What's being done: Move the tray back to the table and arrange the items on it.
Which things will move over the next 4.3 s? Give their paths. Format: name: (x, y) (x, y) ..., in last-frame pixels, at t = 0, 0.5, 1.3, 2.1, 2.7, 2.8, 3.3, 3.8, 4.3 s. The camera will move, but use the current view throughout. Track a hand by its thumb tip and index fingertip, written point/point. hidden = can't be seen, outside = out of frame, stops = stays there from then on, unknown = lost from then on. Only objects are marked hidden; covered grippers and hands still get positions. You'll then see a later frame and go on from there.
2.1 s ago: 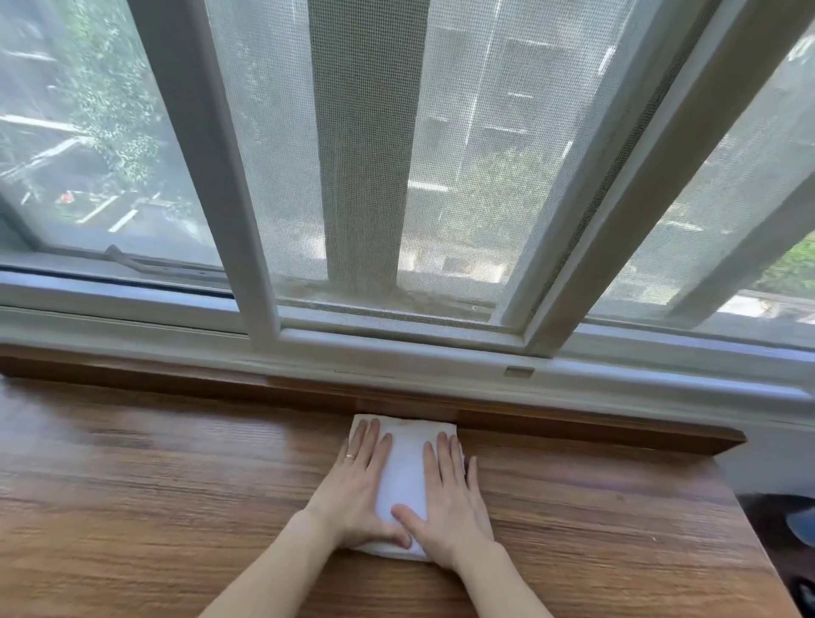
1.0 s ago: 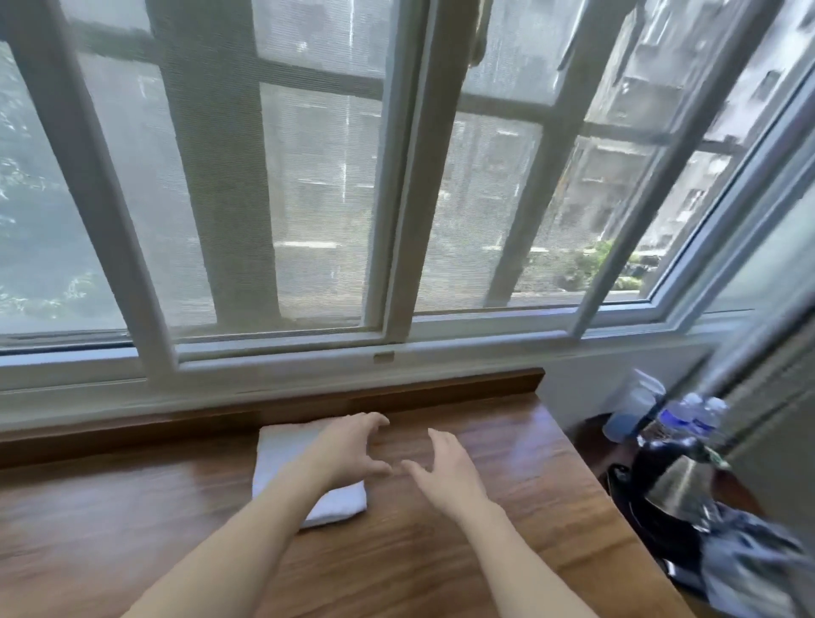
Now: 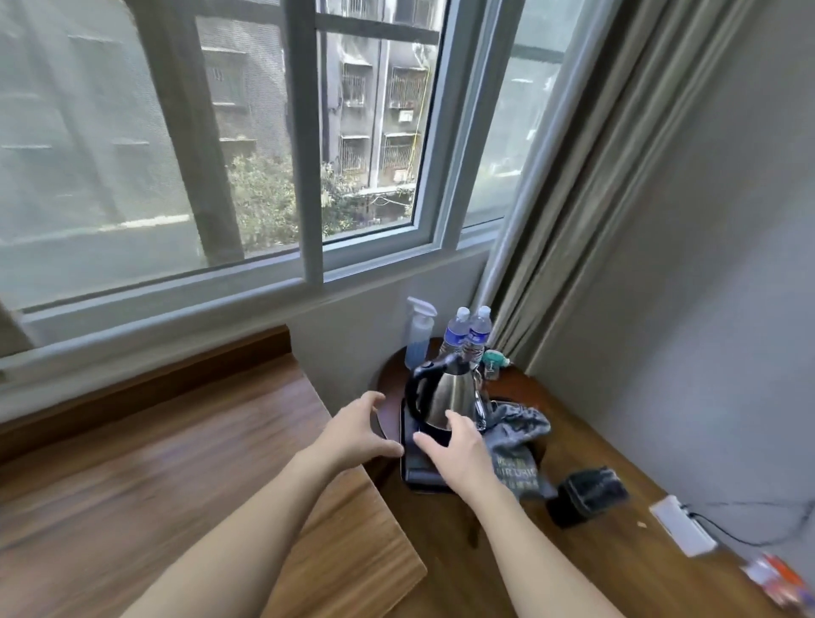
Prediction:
black tray: (439, 452) (439, 452) (466, 455) (465, 457) (462, 453) (459, 448) (456, 421) (392, 403) (222, 489)
steel electric kettle: (448, 395) (448, 395) (454, 397) (451, 397) (446, 395) (446, 390) (434, 357) (349, 333) (110, 424)
gray hair dryer bag: (516, 449) (516, 449) (513, 456) (508, 456) (506, 453) (505, 449) (506, 418) (448, 382) (291, 456)
black remote control: (427, 477) (427, 477) (440, 491) (439, 495) (436, 492) (433, 486) (426, 463) (363, 455) (180, 583)
clear drinking glass: hidden hidden (513, 405) (509, 402) (506, 398) (506, 395) (506, 358) (414, 360) (263, 362)
clear drinking glass: hidden (488, 399) (487, 402) (483, 403) (479, 398) (480, 394) (476, 361) (405, 325) (211, 390)
left hand: (404, 450)/(384, 398) (453, 444)/(422, 411) (457, 439)/(408, 425) (456, 435)/(421, 423) (450, 434)/(415, 421) (450, 429)/(414, 416) (438, 407)/(401, 386) (370, 396)/(318, 377) (150, 518)/(59, 514)
right hand: (417, 431)/(449, 407) (487, 438)/(520, 428) (510, 441)/(534, 444) (498, 437)/(525, 434) (497, 437)/(520, 427) (496, 433)/(519, 425) (498, 397)/(518, 392) (437, 361)/(457, 343) (265, 429)/(312, 393)

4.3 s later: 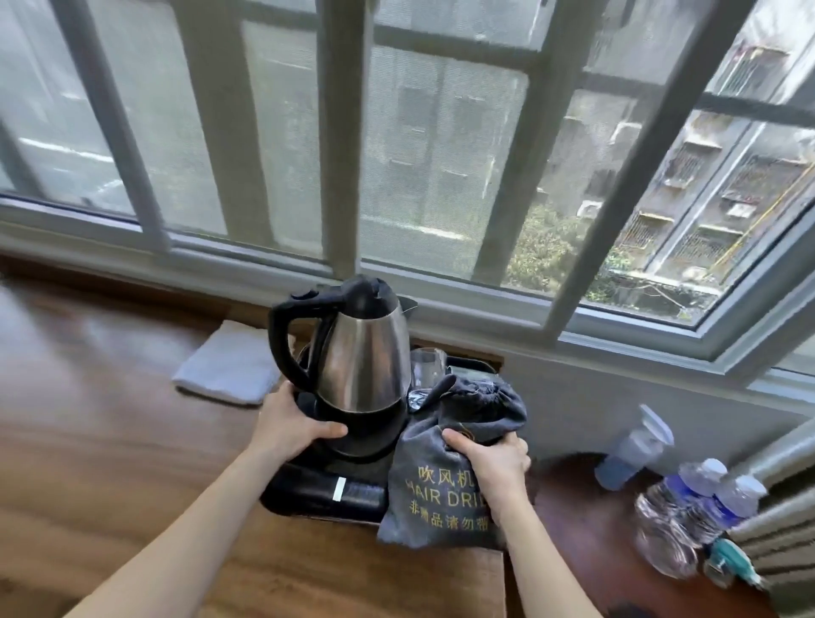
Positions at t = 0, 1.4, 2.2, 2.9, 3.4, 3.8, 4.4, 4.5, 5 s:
black tray: (388, 449) (13, 339) outside outside outside outside outside stops
steel electric kettle: (362, 353) outside outside outside outside outside outside outside outside
gray hair dryer bag: (450, 465) (47, 327) outside outside outside outside outside stops
black remote control: (331, 491) outside outside outside outside outside outside stops
clear drinking glass: (427, 371) (72, 285) (23, 274) (24, 279) (23, 280) (10, 276) hidden hidden hidden
left hand: (348, 430)/(312, 388) outside outside outside outside outside outside outside outside
right hand: (445, 428)/(493, 427) (65, 315)/(131, 320) outside/(80, 312) outside/(68, 318) outside/(58, 318) outside/(60, 305) outside outside outside

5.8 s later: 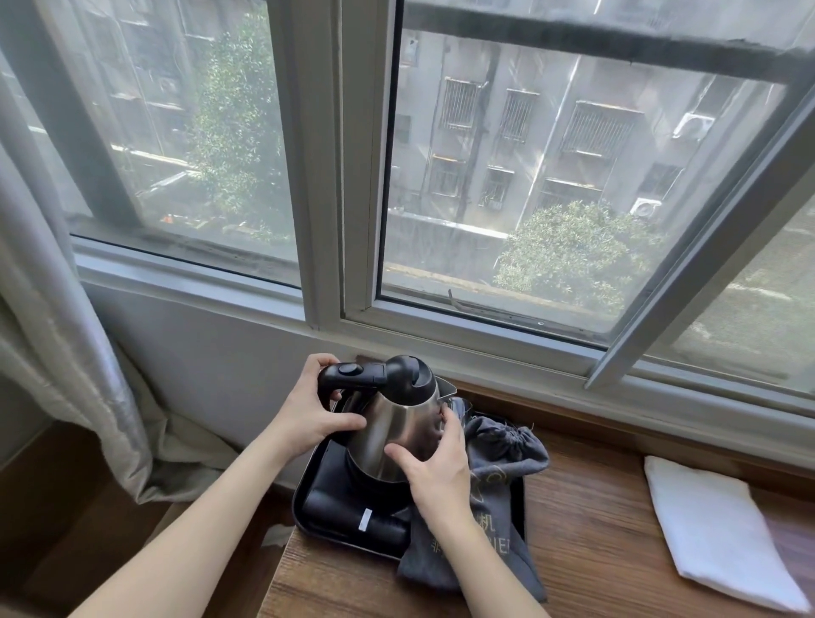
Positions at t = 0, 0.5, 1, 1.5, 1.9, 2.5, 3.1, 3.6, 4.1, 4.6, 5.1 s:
gray hair dryer bag: (484, 507) (484, 507) (484, 507) (484, 507) (484, 507) (484, 507) (494, 520) (491, 506) (481, 523) (476, 517) (476, 517)
left hand: (362, 425)/(342, 369) (359, 421)/(341, 374) (362, 451)/(333, 398) (369, 462)/(340, 417) (367, 463)/(334, 419) (369, 473)/(327, 436) (509, 485)/(496, 425) (520, 441)/(481, 392) (500, 434)/(478, 414) (498, 425)/(498, 379) (499, 445)/(507, 397)
right hand: (386, 447)/(439, 404) (382, 457)/(439, 412) (373, 464)/(436, 413) (373, 464)/(432, 411) (372, 463)/(429, 404) (386, 460)/(439, 402) (492, 427)/(520, 393) (504, 444)/(509, 414) (498, 476)/(501, 442) (512, 442)/(516, 416) (501, 463)/(506, 418)

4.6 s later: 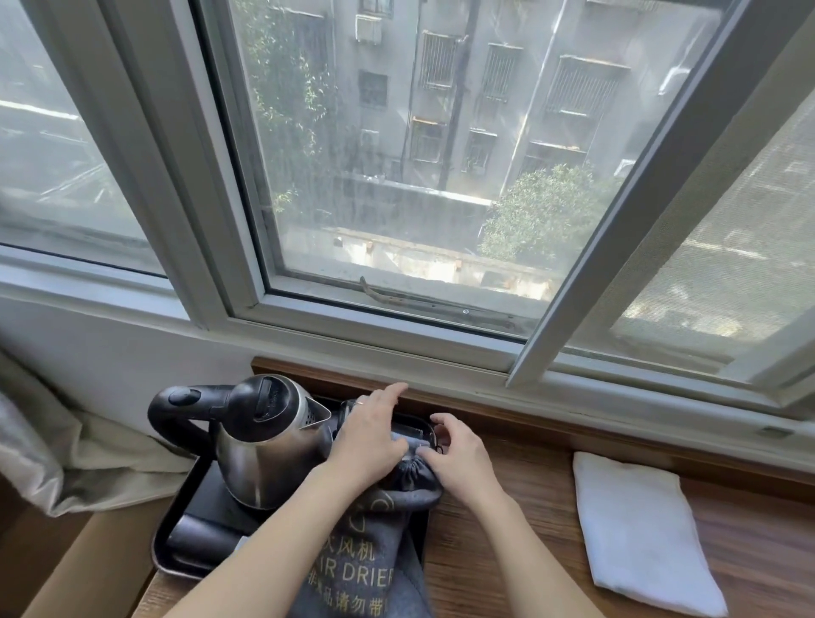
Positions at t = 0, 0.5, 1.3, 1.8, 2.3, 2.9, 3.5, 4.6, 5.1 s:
gray hair dryer bag: (367, 542) (367, 542) (367, 542) (367, 542) (367, 542) (367, 542) (369, 550) (364, 559) (364, 552)
clear drinking glass: (415, 440) (418, 448) (416, 432) (405, 429) (402, 423) (413, 424) (420, 421) (405, 428) (405, 428)
left hand: (400, 434)/(405, 381) (407, 454)/(422, 397) (411, 453)/(412, 382) (405, 449)/(391, 381) (400, 460)/(384, 380) (403, 470)/(387, 388) (432, 469)/(417, 478) (436, 538)/(431, 506) (408, 464)/(389, 420)
right hand: (419, 451)/(429, 420) (407, 475)/(422, 420) (414, 457)/(420, 397) (408, 449)/(410, 398) (399, 445)/(408, 393) (405, 447)/(420, 395) (412, 443)/(431, 393) (401, 454)/(412, 401) (395, 435)/(404, 389)

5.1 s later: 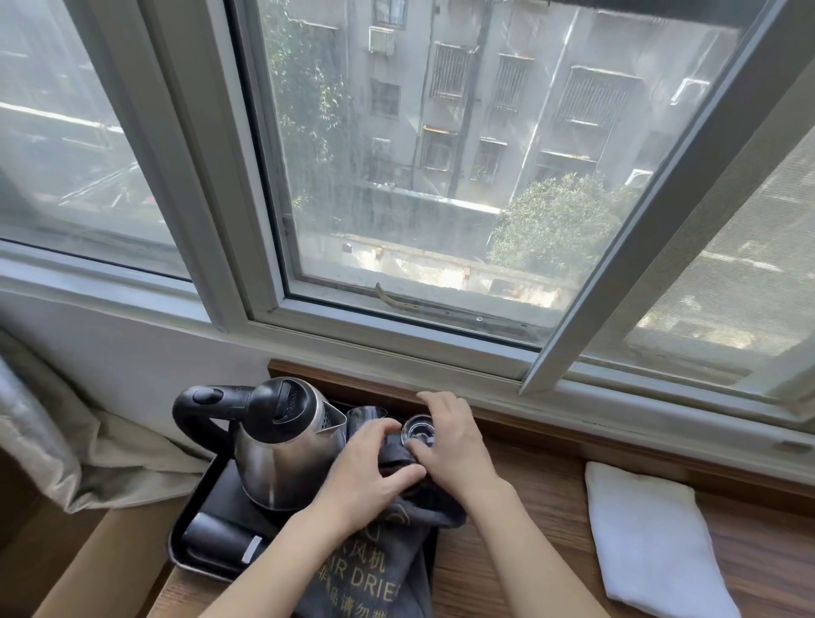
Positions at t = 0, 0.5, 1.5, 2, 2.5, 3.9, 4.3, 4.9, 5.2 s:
clear drinking glass: (364, 420) (352, 434) (344, 436) (357, 441) (364, 432) (373, 426) (367, 437) stops
left hand: (422, 469)/(404, 425) (378, 506)/(356, 434) (360, 516)/(346, 437) (362, 510)/(351, 431) (378, 503)/(353, 423) (385, 497)/(364, 414) (371, 531)/(352, 461) (400, 469)/(397, 428) (392, 446)/(393, 434)
right hand: (409, 439)/(418, 394) (363, 433)/(372, 418) (356, 449)/(385, 424) (363, 444)/(391, 412) (368, 448)/(373, 401) (371, 445)/(397, 397) (404, 491)/(463, 440) (435, 484)/(461, 464) (433, 476)/(453, 454)

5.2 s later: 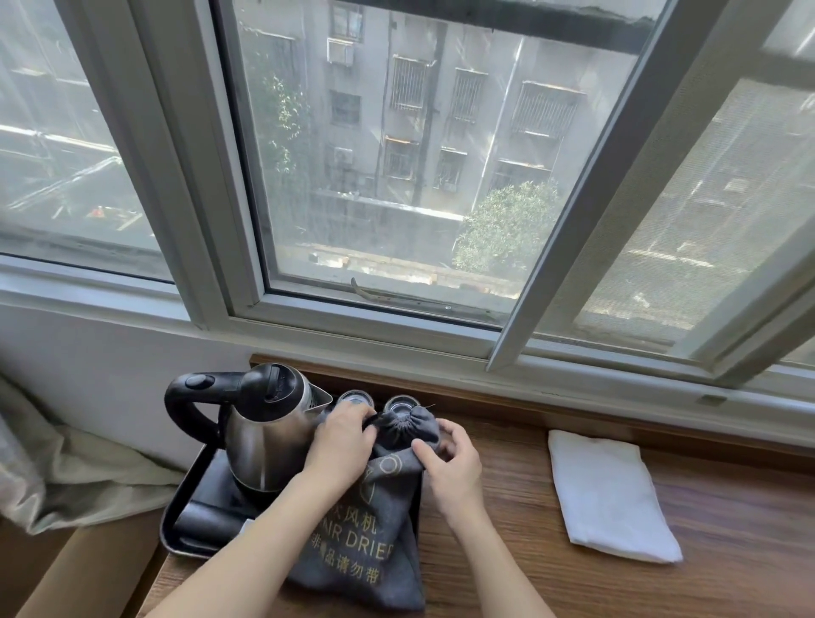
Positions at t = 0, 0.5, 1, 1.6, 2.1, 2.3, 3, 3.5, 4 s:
gray hair dryer bag: (369, 510) (371, 489) (375, 491) (379, 492) (380, 482) (380, 479) (372, 481) (371, 482) (377, 479)
black remote control: (219, 525) (219, 525) (219, 525) (219, 525) (219, 525) (219, 525) (219, 525) (219, 525) (255, 533)
left hand: (375, 422)/(374, 412) (362, 401)/(366, 383) (370, 484)/(363, 438) (367, 474)/(367, 417) (374, 450)/(348, 385) (370, 481)/(374, 434) (370, 518)/(348, 450) (360, 522)/(348, 451) (258, 544)/(262, 485)
right hand: (413, 444)/(430, 425) (408, 404)/(413, 390) (355, 506)/(404, 437) (371, 489)/(404, 429) (381, 474)/(419, 421) (369, 495)/(414, 430) (334, 560)/(409, 451) (336, 551)/(406, 441) (249, 572)/(291, 494)

